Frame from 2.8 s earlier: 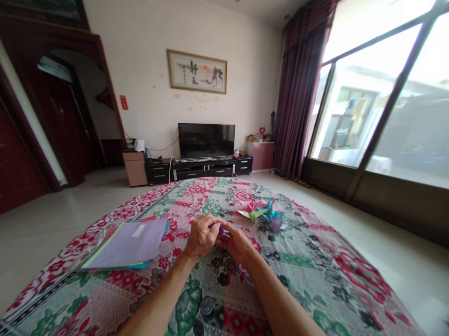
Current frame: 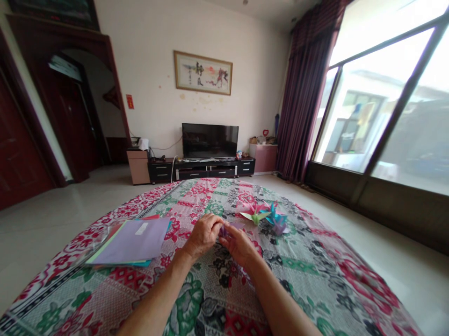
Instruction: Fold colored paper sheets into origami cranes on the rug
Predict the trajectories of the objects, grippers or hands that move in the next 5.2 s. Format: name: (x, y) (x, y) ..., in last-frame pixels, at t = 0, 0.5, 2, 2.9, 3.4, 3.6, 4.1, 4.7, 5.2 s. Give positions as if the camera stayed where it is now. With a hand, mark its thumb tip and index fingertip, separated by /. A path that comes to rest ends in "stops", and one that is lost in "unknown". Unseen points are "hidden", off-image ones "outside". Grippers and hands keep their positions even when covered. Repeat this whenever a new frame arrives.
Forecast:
right hand: (225, 225)/(224, 223) (227, 223)/(226, 221) (228, 222)/(229, 219) stops

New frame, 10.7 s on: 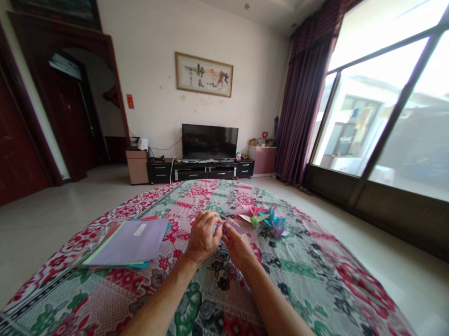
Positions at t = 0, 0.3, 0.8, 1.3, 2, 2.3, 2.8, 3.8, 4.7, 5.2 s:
left hand: (219, 224)/(222, 224) (220, 226)/(222, 223) (215, 221)/(213, 213) (215, 222)/(218, 230) (213, 224)/(216, 233) (213, 225)/(213, 230) (210, 225)/(211, 227) (209, 223)/(210, 225) (209, 226)/(209, 222) (208, 224)/(207, 220)
right hand: (227, 225)/(229, 220) (228, 224)/(229, 220) (229, 224)/(229, 219) (225, 225)/(224, 221) (223, 227)/(225, 223) (225, 226)/(228, 224) (227, 226)/(229, 225) (230, 226)/(234, 225) (231, 229)/(235, 228) (231, 228)/(237, 224)

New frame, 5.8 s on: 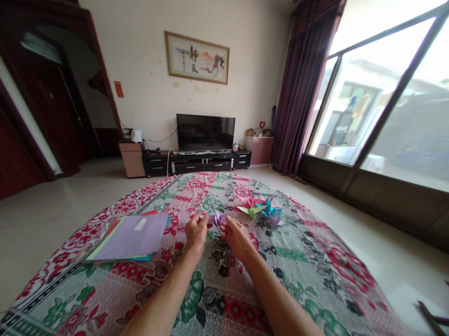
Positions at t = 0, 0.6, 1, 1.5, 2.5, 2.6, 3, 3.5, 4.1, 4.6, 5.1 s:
purple origami crane: (217, 219) (221, 220) (221, 220) (222, 219) (255, 223) stops
left hand: (208, 216)/(208, 213) (211, 216)/(209, 213) (209, 217)/(207, 212) (207, 218)/(206, 213) (243, 217)/(243, 213) (243, 216)/(243, 213) (244, 217)/(244, 213) (244, 216)/(245, 214) (247, 220)/(244, 215) (245, 220)/(245, 215) (243, 219)/(243, 215)
right hand: (227, 218)/(227, 220) (228, 222)/(230, 218) (229, 220)/(231, 220) (232, 218)/(235, 219) (273, 223)/(273, 223) (272, 223)/(274, 222) (271, 222)/(271, 226) (270, 224)/(268, 227) (268, 225)/(265, 224) (266, 223)/(261, 222) (266, 223)/(261, 222)

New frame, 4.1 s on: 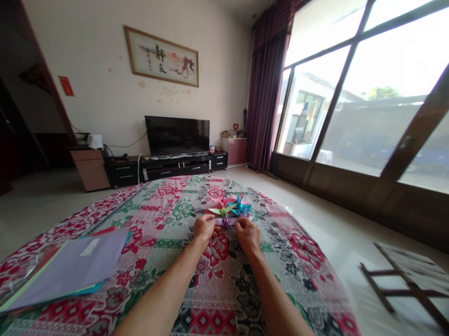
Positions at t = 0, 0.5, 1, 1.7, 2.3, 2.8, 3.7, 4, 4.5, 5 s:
purple paper sheet: (74, 266) (74, 266) (74, 266) (74, 266) (74, 266) (74, 266) (102, 252) (107, 254) (122, 248) (131, 242)
left hand: (218, 221)/(215, 216) (216, 221)/(216, 216) (214, 221)/(215, 216) (212, 214)/(213, 213) (129, 239)/(137, 231) (91, 264)/(104, 253) (98, 261)/(102, 253) (99, 260)/(103, 255) (106, 260)/(102, 256) (106, 261)/(101, 255)
right hand: (237, 222)/(235, 222) (235, 222)/(232, 220) (236, 221)/(232, 221) (235, 220)/(232, 220) (156, 250)/(152, 247) (109, 257)/(115, 265) (130, 250)/(124, 261) (125, 262)/(127, 268) (139, 256)/(133, 269) (152, 244)/(148, 256)

